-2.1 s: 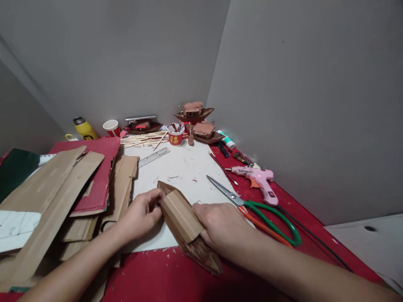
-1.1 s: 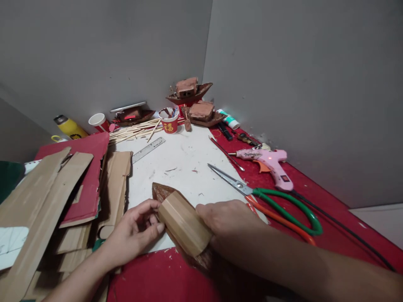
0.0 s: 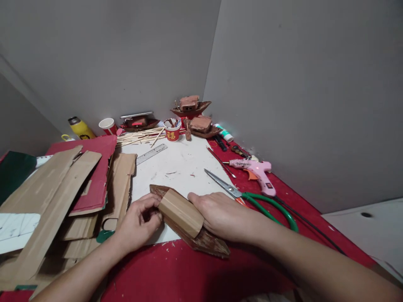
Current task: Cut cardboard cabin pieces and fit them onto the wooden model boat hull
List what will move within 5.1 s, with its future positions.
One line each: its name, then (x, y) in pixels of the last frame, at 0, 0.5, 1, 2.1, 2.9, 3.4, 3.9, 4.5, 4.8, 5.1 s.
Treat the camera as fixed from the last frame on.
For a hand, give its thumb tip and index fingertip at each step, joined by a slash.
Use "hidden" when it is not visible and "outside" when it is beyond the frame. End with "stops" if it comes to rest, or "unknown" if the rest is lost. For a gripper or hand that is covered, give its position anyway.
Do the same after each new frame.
wooden model boat hull: (190, 235) (188, 230) (208, 226) (193, 219) (184, 222) (186, 225) (188, 225) (191, 222) (191, 190) (182, 197)
curved brown and red cardboard cabin roof: (181, 212) (179, 210) (187, 211) (190, 203) (190, 207) (195, 211) (193, 210) (189, 206) (176, 187) (184, 195)
left hand: (162, 213)/(164, 218) (162, 213)/(162, 221) (169, 220)/(175, 220) (174, 213)/(172, 221) (166, 202)/(177, 188) (171, 204)/(183, 203) (173, 203)/(180, 205) (168, 200)/(176, 207) (163, 188)/(169, 191) (164, 189)/(171, 195)
right hand: (201, 213)/(195, 211) (198, 213)/(191, 207) (200, 204)/(195, 207) (217, 225)/(191, 189) (199, 215)/(183, 196) (209, 218)/(189, 197) (205, 218)/(184, 197) (206, 207)/(193, 182) (219, 174)/(210, 173) (201, 186)/(204, 188)

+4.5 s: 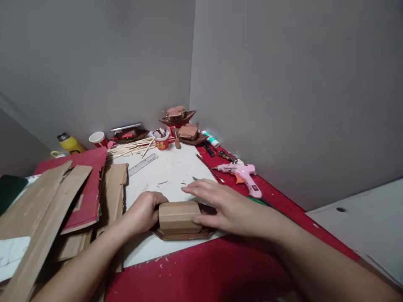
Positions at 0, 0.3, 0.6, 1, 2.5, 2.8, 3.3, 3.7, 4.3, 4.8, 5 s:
wooden model boat hull: (183, 234) (183, 201) (175, 209) (177, 215) (179, 234) (182, 234) (182, 235) (180, 234) (177, 231) (176, 233) (178, 234)
curved brown and red cardboard cabin roof: (179, 217) (167, 199) (174, 207) (178, 213) (181, 216) (184, 216) (185, 218) (183, 217) (180, 221) (177, 215) (179, 216)
left hand: (160, 213)/(167, 220) (154, 201)/(160, 203) (155, 202)/(162, 207) (157, 207)/(163, 215) (160, 215)/(169, 220) (162, 214)/(170, 219) (163, 216)/(174, 218) (163, 214)/(171, 221) (158, 215)/(168, 222) stops
right hand: (195, 217)/(182, 193) (202, 184)/(195, 184) (188, 197)/(191, 199) (191, 210)/(200, 208) (197, 225)/(177, 202) (200, 223)/(184, 209) (202, 225)/(185, 210) (203, 226)/(182, 198) (197, 223)/(178, 193) (190, 211)/(178, 199) (196, 217)/(181, 210)

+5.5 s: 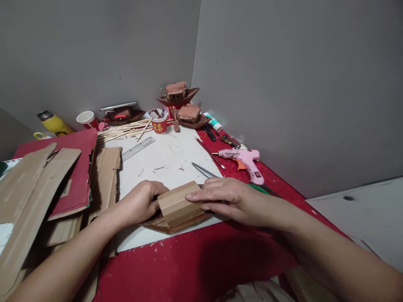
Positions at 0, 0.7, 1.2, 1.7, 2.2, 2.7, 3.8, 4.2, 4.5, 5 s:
wooden model boat hull: (178, 222) (183, 227) (189, 228) (187, 228) (180, 228) (184, 229) (185, 227) (185, 223) (186, 217) (194, 217)
curved brown and red cardboard cabin roof: (181, 204) (180, 207) (186, 210) (187, 212) (188, 211) (189, 212) (189, 209) (188, 209) (190, 208) (193, 205)
left hand: (158, 203)/(169, 211) (147, 212)/(150, 198) (179, 233)/(162, 233) (178, 232)/(164, 238) (175, 234)/(166, 242) (176, 235)/(169, 241) (177, 228)/(171, 224) (174, 233)/(179, 210) (172, 228)/(181, 208) (173, 228)/(182, 208)
right hand: (201, 204)/(185, 201) (203, 212)/(185, 205) (208, 213)/(188, 205) (204, 229)/(183, 185) (196, 223)/(177, 200) (199, 220)/(180, 202) (203, 218)/(180, 197) (203, 220)/(181, 196) (207, 219)/(184, 194) (222, 197)/(192, 181)

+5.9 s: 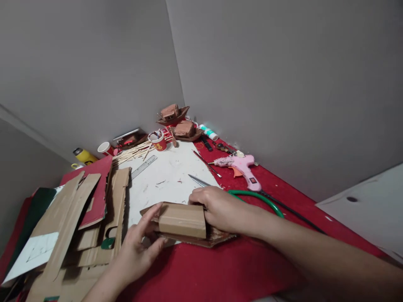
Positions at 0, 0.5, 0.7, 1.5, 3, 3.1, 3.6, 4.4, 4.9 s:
wooden model boat hull: (187, 236) (182, 228) (183, 221) (181, 226) stops
curved brown and red cardboard cabin roof: (182, 220) (175, 206) (175, 198) (174, 206) stops
left hand: (162, 236)/(160, 205) (151, 220)/(157, 211) (150, 207)/(156, 207) (156, 208)/(160, 210) (157, 211)/(165, 208) (157, 211)/(165, 207) (159, 210)/(166, 208) (159, 212)/(166, 208) (158, 212)/(168, 206)
right hand: (200, 210)/(193, 215) (194, 203)/(186, 207) (194, 200)/(185, 201) (195, 206)/(189, 207) (195, 206)/(191, 207) (195, 206)/(191, 207) (192, 206)/(191, 209) stops

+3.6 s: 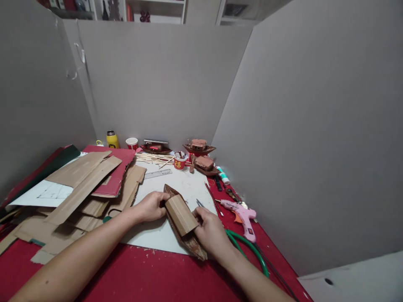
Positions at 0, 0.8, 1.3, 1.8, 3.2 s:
curved brown and red cardboard cabin roof: (181, 215) (181, 214) (181, 215) (181, 214) (197, 203)
left hand: (164, 211)/(171, 213) (163, 212)/(172, 213) (164, 212)/(174, 212) (163, 212)/(172, 213) (178, 196)/(177, 191)
right hand: (195, 222)/(194, 223) (193, 221)/(193, 224) (194, 222)/(192, 224) (194, 223)/(192, 224) (196, 208)/(187, 209)

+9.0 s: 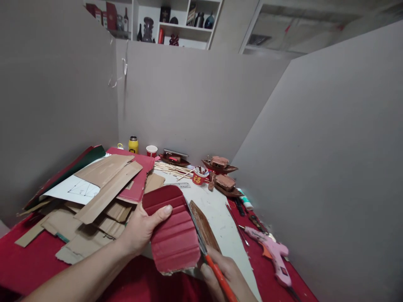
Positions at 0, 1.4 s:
curved brown and red cardboard cabin roof: (171, 230) (169, 246)

